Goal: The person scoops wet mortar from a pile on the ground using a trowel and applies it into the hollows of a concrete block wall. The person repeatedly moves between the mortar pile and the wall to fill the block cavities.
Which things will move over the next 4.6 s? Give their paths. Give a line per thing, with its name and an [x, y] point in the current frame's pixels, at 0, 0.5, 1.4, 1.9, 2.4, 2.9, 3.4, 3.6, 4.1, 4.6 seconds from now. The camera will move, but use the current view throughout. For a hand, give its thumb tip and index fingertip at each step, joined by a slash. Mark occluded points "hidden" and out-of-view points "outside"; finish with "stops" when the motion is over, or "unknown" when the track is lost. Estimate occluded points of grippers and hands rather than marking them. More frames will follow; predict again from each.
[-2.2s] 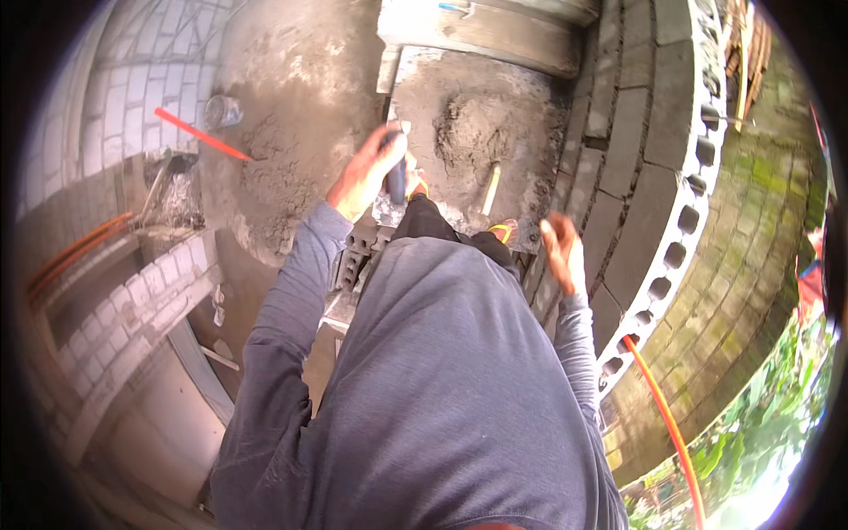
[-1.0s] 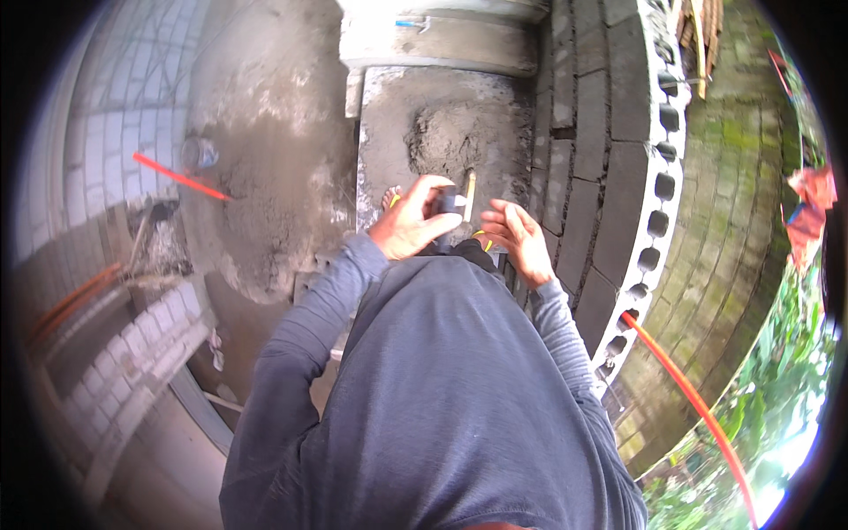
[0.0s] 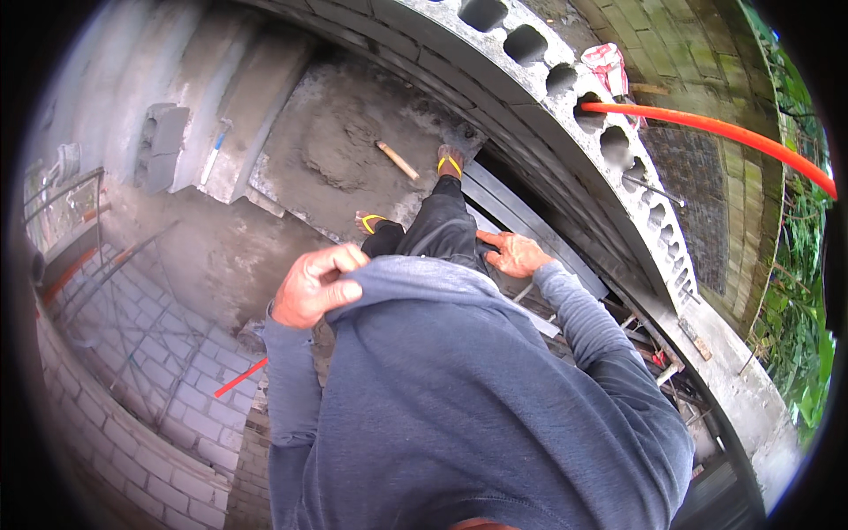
wooden-handled masonry trowel: [382, 146] [382, 146] [382, 146] [382, 146] [379, 148] [357, 150] [379, 53] outside outside outside
left hand: [362, 289]/[356, 284] [342, 257]/[340, 247] [338, 276]/[338, 274] [373, 262]/[362, 257] [379, 257]/[371, 252] [385, 257]/[371, 252] [355, 270]/[348, 273] [378, 283]/[380, 286] [378, 288]/[379, 286] [395, 300]/[392, 296]
right hand: [489, 256]/[479, 230] [486, 232]/[484, 209] [484, 206]/[486, 203] [399, 152]/[403, 150] [384, 158]/[391, 159] [369, 169]/[380, 169] [415, 98]/[431, 97] [430, 10]/[448, 15] outside outside

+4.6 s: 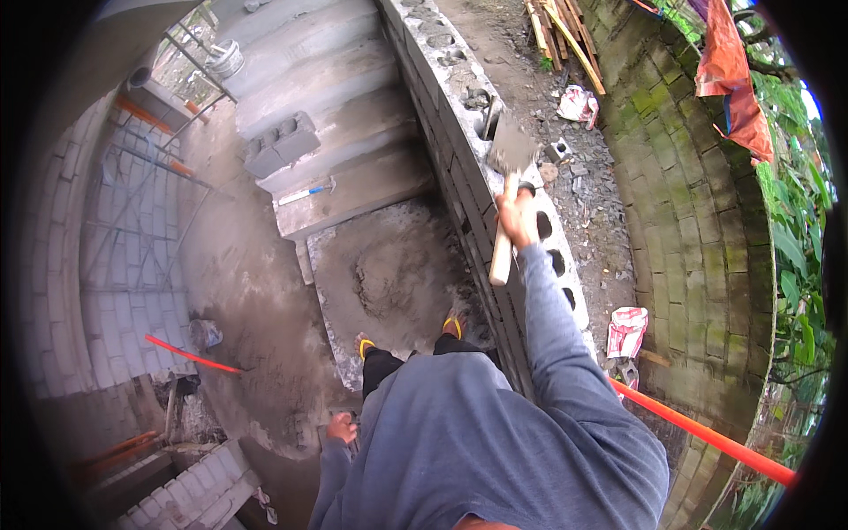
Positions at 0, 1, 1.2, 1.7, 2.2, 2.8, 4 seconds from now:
wooden-handled masonry trowel: [511, 179] [427, 281] [443, 250] [425, 308] [411, 285] [413, 292] [404, 283]
left hand: [348, 415]/[347, 411] [362, 388]/[354, 379] [355, 381]/[349, 370] [351, 375]/[348, 367] [348, 375]/[346, 368] [350, 370]/[348, 363] [363, 378]/[354, 372]
right hand: [498, 194]/[511, 197] [431, 301]/[437, 299] [444, 261]/[452, 256] [425, 330]/[434, 324] [411, 298]/[415, 298] [414, 317]/[420, 309] [403, 307]/[411, 311]

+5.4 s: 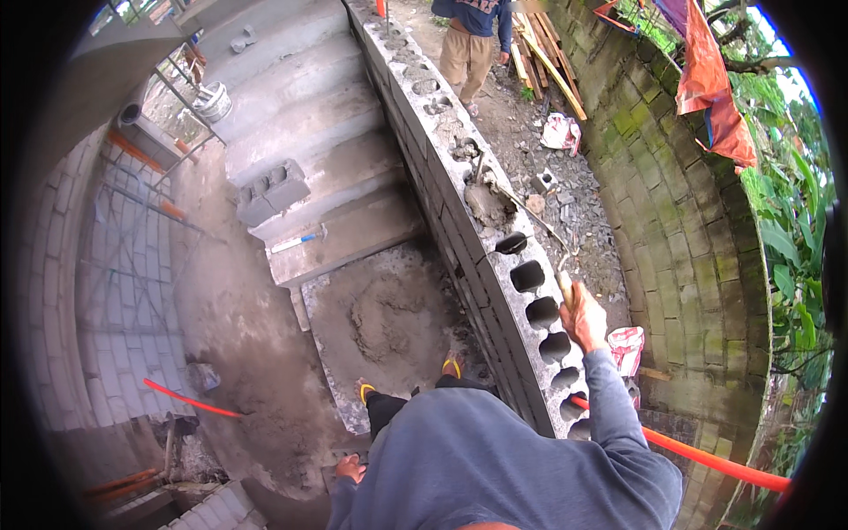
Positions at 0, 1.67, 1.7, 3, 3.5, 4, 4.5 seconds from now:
wooden-handled masonry trowel: [562, 258] [556, 200] [553, 205] [554, 220] [558, 236] [558, 202] [568, 216]
left hand: [359, 455]/[357, 449] [370, 473]/[368, 468] [370, 472]/[368, 468] [363, 460]/[363, 456] [360, 462]/[359, 460] [370, 459]/[369, 456] [378, 465]/[379, 461]
right hand: [563, 305]/[573, 286] [570, 236]/[571, 221] [567, 239]/[569, 223] [556, 264]/[565, 244] [575, 276]/[574, 246] [590, 208]/[576, 197] [574, 253]/[581, 232]

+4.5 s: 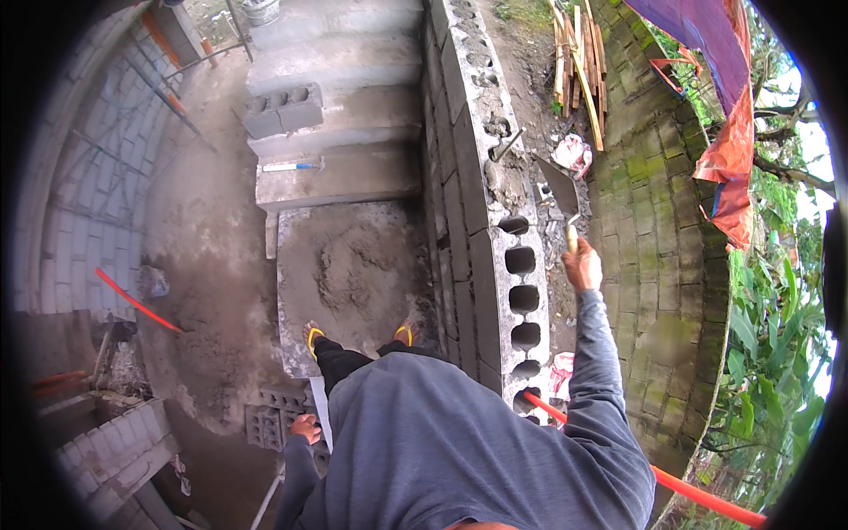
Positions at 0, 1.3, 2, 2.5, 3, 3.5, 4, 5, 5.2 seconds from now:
wooden-handled masonry trowel: [571, 219] [456, 226] [468, 225] [482, 194] [482, 228] [488, 236] [383, 285] [358, 310] [365, 310]
left hand: [312, 413]/[312, 410] [267, 378]/[267, 374] [249, 365]/[249, 361] [256, 381]/[253, 376] [258, 376]/[257, 370] [271, 356]/[270, 353] [289, 374]/[286, 368] [302, 367]/[301, 359] [303, 365]/[301, 357]
right hand: [566, 253]/[577, 237] [458, 232]/[445, 232] [468, 235]/[452, 230] [486, 196]/[472, 191] [482, 234]/[465, 232] [496, 239]/[480, 239] [375, 323]/[377, 319] [350, 315]/[355, 320] [359, 319]/[367, 321]

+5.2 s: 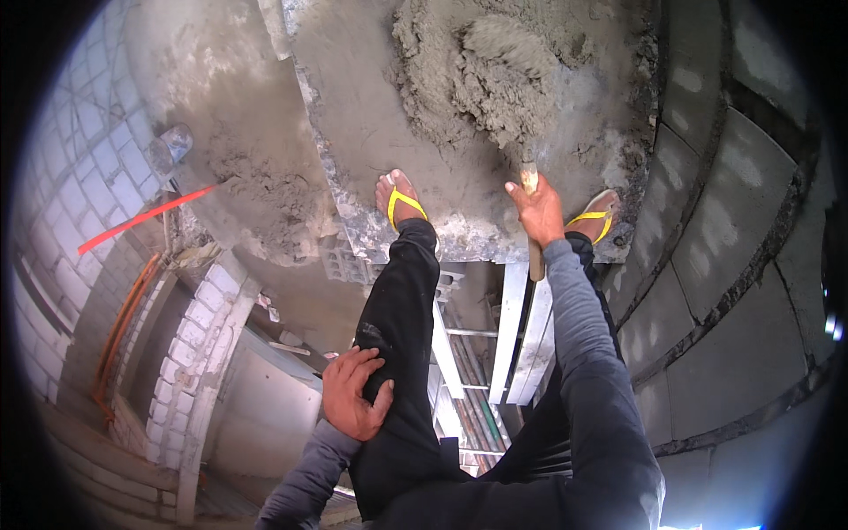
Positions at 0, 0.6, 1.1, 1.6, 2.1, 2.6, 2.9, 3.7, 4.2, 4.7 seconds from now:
wooden-handled masonry trowel: [525, 159] [597, 120] [535, 215] [518, 125] [534, 156] [523, 106] [525, 113] hidden hidden hidden
left hand: [386, 384]/[380, 362] [383, 384]/[376, 360] [378, 375]/[374, 352] [372, 378]/[369, 357] [372, 372]/[368, 350] [372, 374]/[370, 351] [376, 375]/[374, 355] [332, 382]/[323, 357] [344, 399]/[342, 380] [324, 437]/[320, 420]
right hand: [511, 185]/[525, 182] [567, 151]/[590, 144] [504, 249]/[515, 238] [497, 152]/[505, 151] [504, 186]/[526, 185] [496, 136]/[505, 142] [503, 155]/[511, 151] outside unknown

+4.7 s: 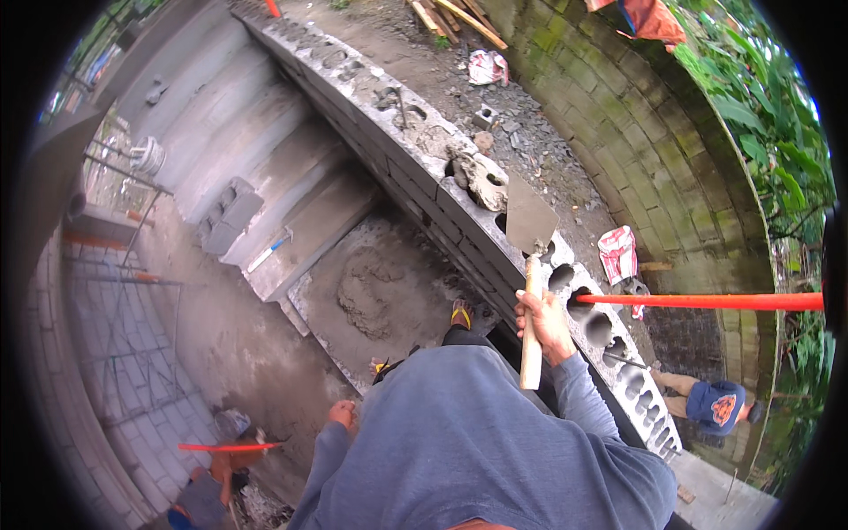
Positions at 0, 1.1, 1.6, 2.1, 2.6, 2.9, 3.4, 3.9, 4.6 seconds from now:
wooden-handled masonry trowel: [533, 260] [514, 152] [555, 154] [515, 160] [560, 195] [539, 216] [525, 222] [469, 226] [477, 227]
left hand: [353, 401]/[353, 401] [339, 396]/[338, 394] [365, 434]/[364, 430] [348, 404]/[347, 402] [364, 413]/[364, 410] [358, 416]/[358, 412] [345, 423]/[345, 418] [356, 424]/[355, 418] [341, 413]/[340, 410]
right hand: [520, 293]/[525, 296] [552, 152]/[539, 146] [593, 185]/[590, 167] [543, 192]/[542, 179] [586, 225]/[587, 214] [538, 259]/[545, 248] [517, 256]/[526, 253] [472, 244]/[464, 249] [469, 239]/[462, 244]

